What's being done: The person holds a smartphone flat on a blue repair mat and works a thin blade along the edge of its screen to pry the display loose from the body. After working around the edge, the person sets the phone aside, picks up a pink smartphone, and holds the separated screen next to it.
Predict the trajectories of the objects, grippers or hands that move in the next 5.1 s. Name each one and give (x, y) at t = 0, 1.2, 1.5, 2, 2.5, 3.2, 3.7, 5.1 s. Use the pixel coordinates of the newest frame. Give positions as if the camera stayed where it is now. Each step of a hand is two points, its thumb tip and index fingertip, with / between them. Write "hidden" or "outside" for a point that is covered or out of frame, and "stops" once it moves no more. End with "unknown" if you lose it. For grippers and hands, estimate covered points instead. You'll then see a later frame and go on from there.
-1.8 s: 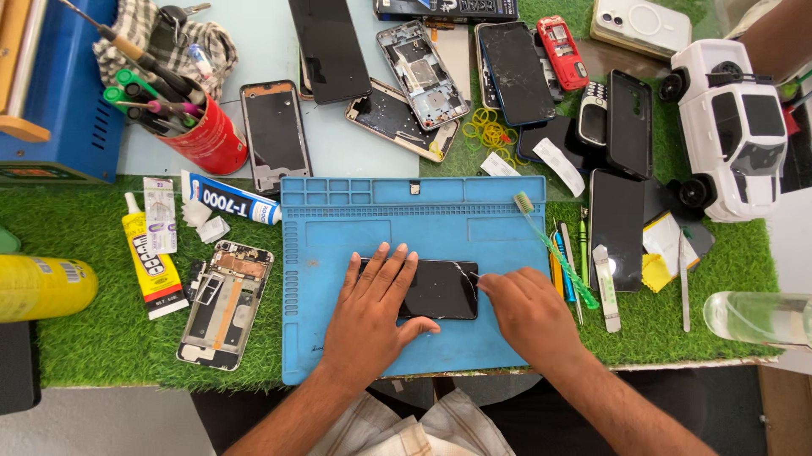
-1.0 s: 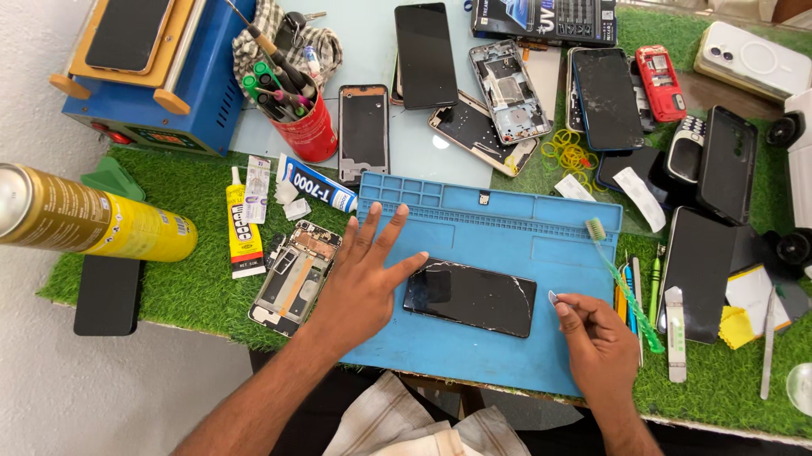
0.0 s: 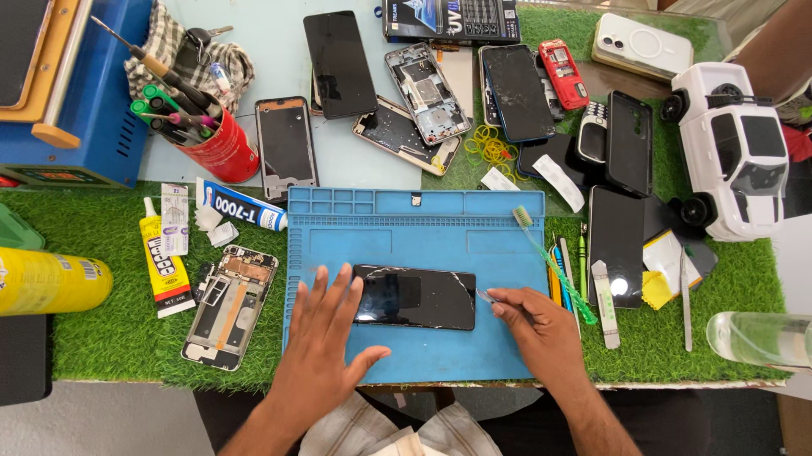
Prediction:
thin metal blade: (487, 298) (459, 278) (461, 282) (471, 287) stops
left hand: (382, 352)/(355, 282) (389, 331)/(361, 243) (390, 330)/(352, 235) (389, 332)/(352, 241) (388, 327)/(360, 244) (391, 333)/(361, 247) (392, 333)/(365, 250) (393, 335)/(366, 252)
right hand: (496, 307)/(492, 292) (473, 274)/(469, 273) (470, 294)/(468, 281) (483, 295)/(476, 285) (474, 289)/(470, 291) (476, 301)/(474, 291) (481, 287)/(474, 286) (479, 301)/(474, 290)

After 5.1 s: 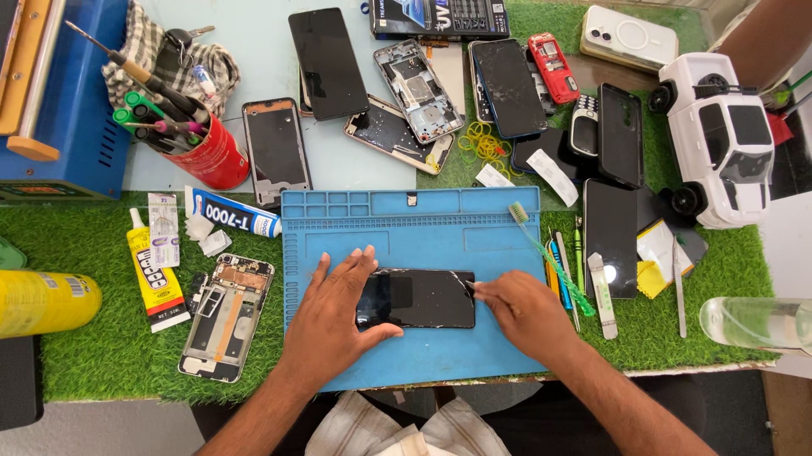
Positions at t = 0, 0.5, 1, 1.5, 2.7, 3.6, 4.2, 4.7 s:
thin metal blade: (472, 285) (468, 277) (463, 275) (464, 277) (469, 284) (471, 285) (484, 287) (499, 291)
right hand: (485, 299)/(479, 288) (479, 285)/(478, 275) (473, 274)/(468, 271) (476, 284)/(467, 280) (477, 285)/(477, 283) (476, 286)/(477, 285) (490, 296)/(492, 286) (515, 298)/(513, 285)

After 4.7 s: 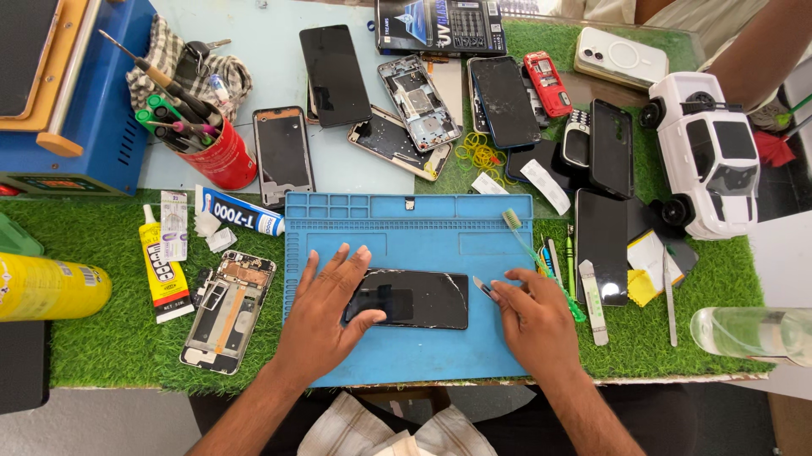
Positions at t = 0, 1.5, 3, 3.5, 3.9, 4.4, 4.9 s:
black smartphone with cracked screen: (407, 299) (418, 298) (310, 233) (257, 243) (223, 290) (237, 282) (237, 284)
pink smartphone: (15, 57) (15, 57) (15, 57) (15, 57) (15, 57) (15, 57) (29, 22)
left hand: (385, 319)/(368, 255) (396, 338)/(408, 244) (274, 275)/(305, 250) (261, 294)/(202, 236) (231, 336)/(155, 287) (229, 314)/(193, 279) (40, 0)/outside
right hand: (499, 294)/(498, 282) (503, 293)/(506, 287) (516, 289)/(514, 281) (519, 286)/(518, 279) (514, 282)/(513, 276) (512, 279)/(512, 273) (522, 280)/(518, 292)

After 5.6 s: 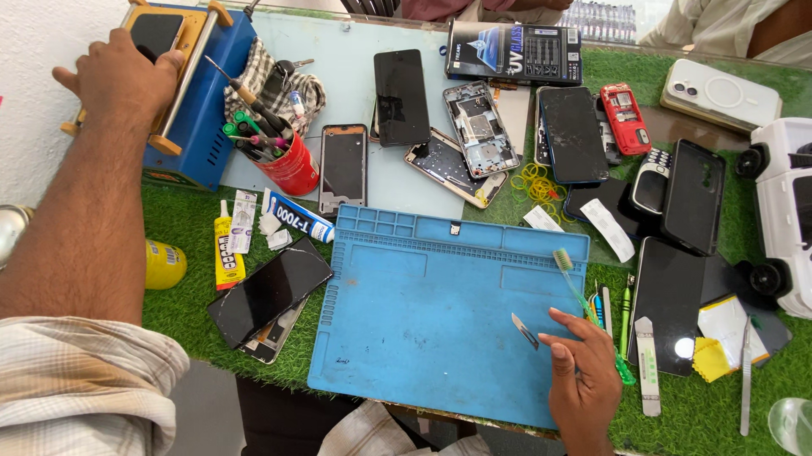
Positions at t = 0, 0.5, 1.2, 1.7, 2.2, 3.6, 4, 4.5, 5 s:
black smartphone with cracked screen: (269, 293) (269, 293) (269, 293) (269, 293) (269, 293) (290, 296) (241, 283) (293, 293) (266, 313)
pink smartphone: (146, 53) (143, 54) (334, 289) (469, 325) (471, 377) (543, 381) (557, 361) (558, 359) (519, 388)
left hand: (188, 37)/(118, 19) (186, 33)/(125, 19) (304, 278)/(358, 223) (443, 347)/(492, 335) (435, 349)/(490, 338) (291, 334)/(255, 271) (249, 322)/(197, 267) (303, 323)/(258, 277) (360, 361)/(358, 343)
right hand: (553, 339)/(544, 337) (551, 339)/(543, 337) (522, 412)/(511, 371) outside/(475, 358) (493, 316)/(490, 296) (568, 367)/(548, 351) (580, 344)/(568, 326) (578, 341)/(569, 322) (550, 374)/(529, 359)

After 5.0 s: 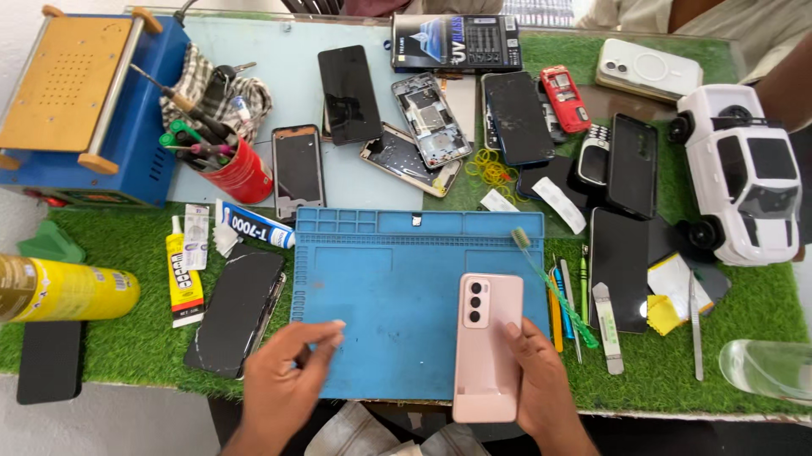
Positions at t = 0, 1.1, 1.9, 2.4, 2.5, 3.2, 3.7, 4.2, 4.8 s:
pink smartphone: (488, 347) (352, 326) (335, 324) (339, 330) (336, 331) (329, 336) stops
black smartphone with silver edge: (619, 270) (613, 263) (747, 305) (673, 282) (673, 283) (681, 290) stops
thin black screen sheet: hidden hidden (684, 300) (684, 300) (684, 300) (684, 300) (676, 311) (699, 329) (672, 283)
left hand: (336, 339)/(333, 323) (337, 307)/(355, 277) (325, 307)/(340, 275) (321, 309)/(341, 277) (317, 310)/(341, 278) (304, 317)/(334, 281) (311, 323)/(336, 287) (314, 325)/(337, 291) (308, 321)/(332, 288)
right hand: (514, 328)/(495, 319) (580, 276)/(639, 249) (725, 308)/(782, 269) (633, 295)/(673, 271) (631, 297)/(666, 275) (604, 302)/(622, 291) (607, 312)/(614, 312) (616, 338)/(627, 341) (588, 267)/(596, 266)

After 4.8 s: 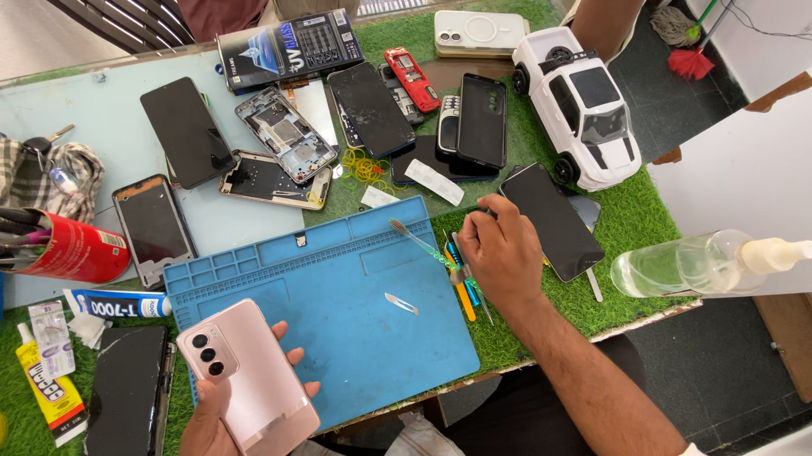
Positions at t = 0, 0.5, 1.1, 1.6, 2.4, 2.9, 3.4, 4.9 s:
pink smartphone: (249, 380) (269, 385) (319, 368) (297, 379) (303, 400) (313, 401) (314, 326) (157, 268)
thin black screen sheet: (492, 215) (484, 181) (470, 210) (478, 197) (453, 280) (395, 332) (311, 241) (230, 240)
left hand: (209, 369)/(242, 324) (230, 373)/(261, 333) (282, 352)/(319, 314) (256, 364)/(296, 322) (239, 369)/(317, 333) (241, 385)/(338, 331) (255, 308)/(337, 270) (7, 260)/(148, 187)
right hand: (470, 220)/(475, 217) (486, 162)/(492, 163) (540, 216)/(541, 215) (512, 243)/(518, 232) (455, 325)/(451, 293) (384, 340)/(385, 322) (351, 265)/(353, 262) (330, 274)/(319, 260)

